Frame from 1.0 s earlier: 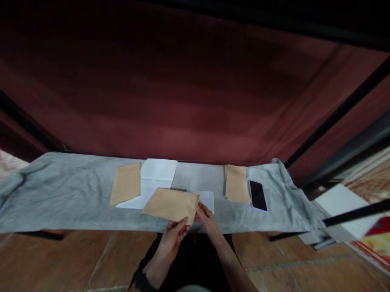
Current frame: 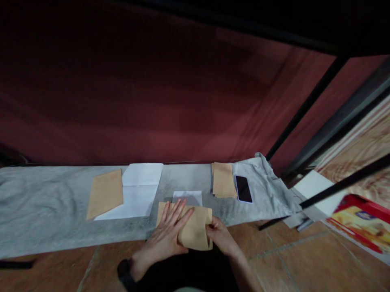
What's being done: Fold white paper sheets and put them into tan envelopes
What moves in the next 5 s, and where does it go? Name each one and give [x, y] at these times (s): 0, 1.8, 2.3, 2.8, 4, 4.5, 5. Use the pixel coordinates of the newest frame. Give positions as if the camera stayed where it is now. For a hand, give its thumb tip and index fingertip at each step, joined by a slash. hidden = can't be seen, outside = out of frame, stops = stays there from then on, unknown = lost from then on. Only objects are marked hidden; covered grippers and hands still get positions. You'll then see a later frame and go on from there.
tan envelope: [185, 225] [198, 258] [201, 268] [174, 239] [158, 229] [163, 233] [176, 226]
folded white paper: [188, 199] [188, 199] [188, 199] [188, 199] [190, 208] [198, 218] [199, 213]
left hand: [184, 245]/[192, 211] [177, 266]/[197, 242] [183, 285]/[200, 249] [159, 257]/[174, 231] [147, 246]/[146, 217] [151, 248]/[154, 218] [167, 239]/[172, 211]

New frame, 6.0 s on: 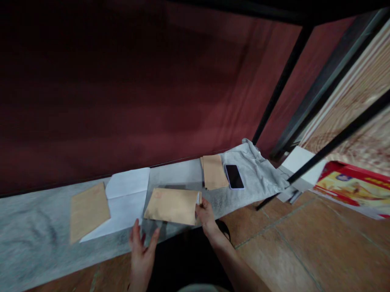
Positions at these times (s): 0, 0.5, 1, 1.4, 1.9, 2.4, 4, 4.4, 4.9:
tan envelope: [173, 206] [175, 198] [179, 193] stops
left hand: [158, 228]/[144, 219] [176, 211]/[172, 208] unknown
right hand: [190, 202]/[189, 202] [192, 205]/[191, 205] [192, 207]/[193, 207] [192, 208]/[186, 203] [190, 210]/[185, 204] [189, 209]/[184, 205] [189, 212]/[184, 208] [188, 216]/[184, 207] [189, 208]/[184, 206]

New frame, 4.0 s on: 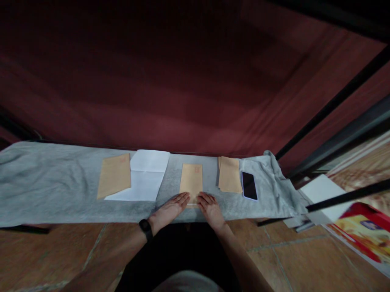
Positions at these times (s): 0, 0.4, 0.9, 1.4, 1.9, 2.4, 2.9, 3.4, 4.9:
right hand: [200, 205]/[195, 200] [198, 208]/[196, 199] [200, 202]/[196, 198] [188, 213]/[189, 201] [187, 212]/[186, 200] [187, 212]/[186, 202] [190, 211]/[190, 199] [195, 191]/[194, 182] [191, 207]/[192, 197]

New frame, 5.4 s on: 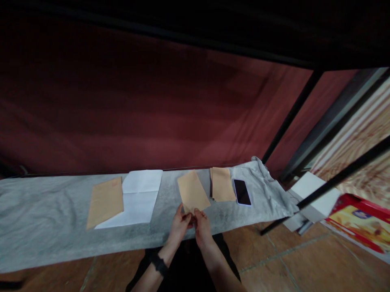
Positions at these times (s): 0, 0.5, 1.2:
tan envelope: [193, 191] [189, 198] [190, 199]
left hand: [192, 212]/[184, 203] [181, 219]/[181, 210] [199, 194]/[200, 185]
right hand: [196, 207]/[190, 214] [197, 224]/[193, 214] [196, 228]/[197, 212]

